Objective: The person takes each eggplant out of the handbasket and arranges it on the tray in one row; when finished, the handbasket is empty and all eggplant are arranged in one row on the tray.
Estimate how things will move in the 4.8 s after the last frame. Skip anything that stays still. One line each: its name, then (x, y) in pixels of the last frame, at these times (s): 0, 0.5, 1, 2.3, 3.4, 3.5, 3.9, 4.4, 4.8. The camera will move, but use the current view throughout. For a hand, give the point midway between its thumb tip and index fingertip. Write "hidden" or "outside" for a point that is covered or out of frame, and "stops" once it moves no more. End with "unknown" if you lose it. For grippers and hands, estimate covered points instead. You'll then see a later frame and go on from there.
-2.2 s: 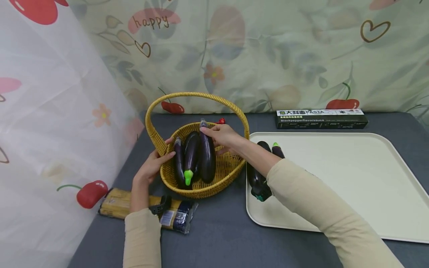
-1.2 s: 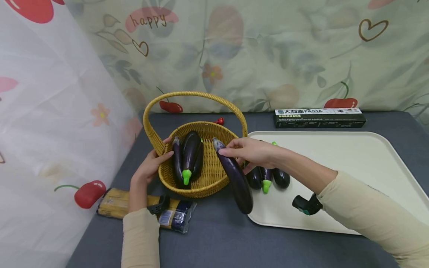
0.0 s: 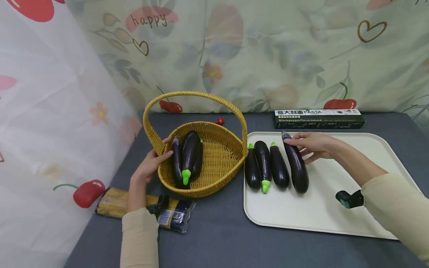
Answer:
right hand: (284, 143) (283, 145) (282, 146) (292, 132) (236, 153) (230, 154) (212, 150) (201, 144) (198, 143)

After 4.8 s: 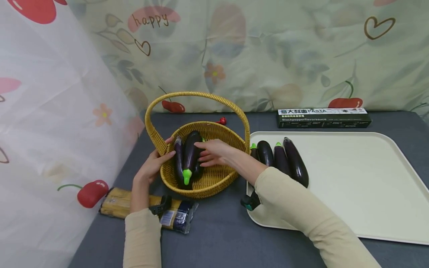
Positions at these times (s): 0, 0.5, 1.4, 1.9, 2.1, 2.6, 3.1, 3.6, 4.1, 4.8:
long eggplant with green stem: (191, 155) (188, 155) (187, 155) (190, 155) (193, 153) (205, 156) (224, 175) (252, 188) (283, 183) (313, 161)
right hand: (200, 144) (194, 145) (191, 145) (195, 142) (197, 139) (208, 142) (223, 158) (245, 170) (274, 163) (307, 146)

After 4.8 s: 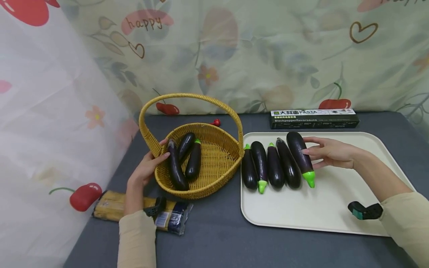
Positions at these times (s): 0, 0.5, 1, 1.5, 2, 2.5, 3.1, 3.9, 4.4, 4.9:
right hand: (298, 145) (299, 147) (297, 149) (300, 147) (306, 134) (285, 141) (248, 156) (213, 152) (207, 148) (202, 148)

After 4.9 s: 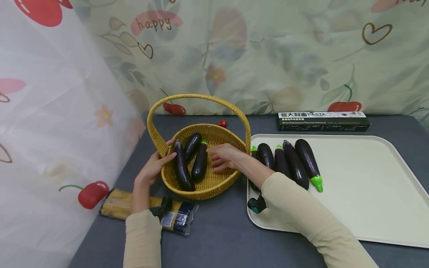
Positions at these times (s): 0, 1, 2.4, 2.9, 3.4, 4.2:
short eggplant with green stem: (200, 162) (200, 161) (199, 159) (200, 153) (203, 149) (231, 179)
right hand: (209, 149) (203, 154) (198, 155) (202, 148) (207, 144) (231, 172)

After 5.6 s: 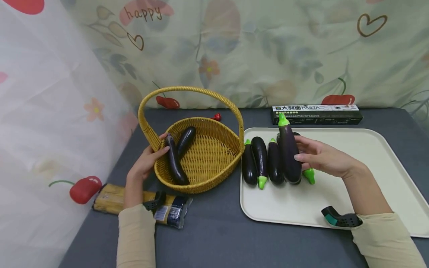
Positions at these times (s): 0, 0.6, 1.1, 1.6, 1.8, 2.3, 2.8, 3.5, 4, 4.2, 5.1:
short eggplant with green stem: (290, 151) (313, 144) (319, 151) (319, 157) (319, 157) (311, 156) stops
right hand: (288, 146) (308, 138) (315, 145) (312, 149) (313, 148) (326, 132) (296, 136) (249, 147) (220, 150) (212, 150) (185, 154)

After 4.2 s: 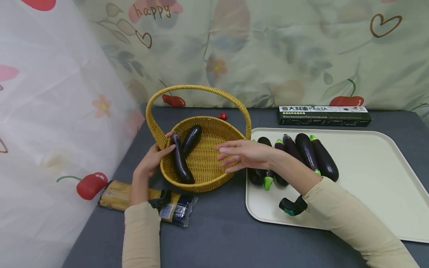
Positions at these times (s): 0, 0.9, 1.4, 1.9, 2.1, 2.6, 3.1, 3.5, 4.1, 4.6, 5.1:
curved eggplant with gray stem: (180, 160) (180, 160) (180, 160) (180, 159) (180, 159) (182, 158) (194, 157) (199, 150) (210, 149) (226, 157) (252, 162)
right hand: (219, 149) (191, 153) (184, 156) (180, 161) (180, 162) (185, 159) (194, 155) (201, 147) (213, 143) (228, 151) (252, 159)

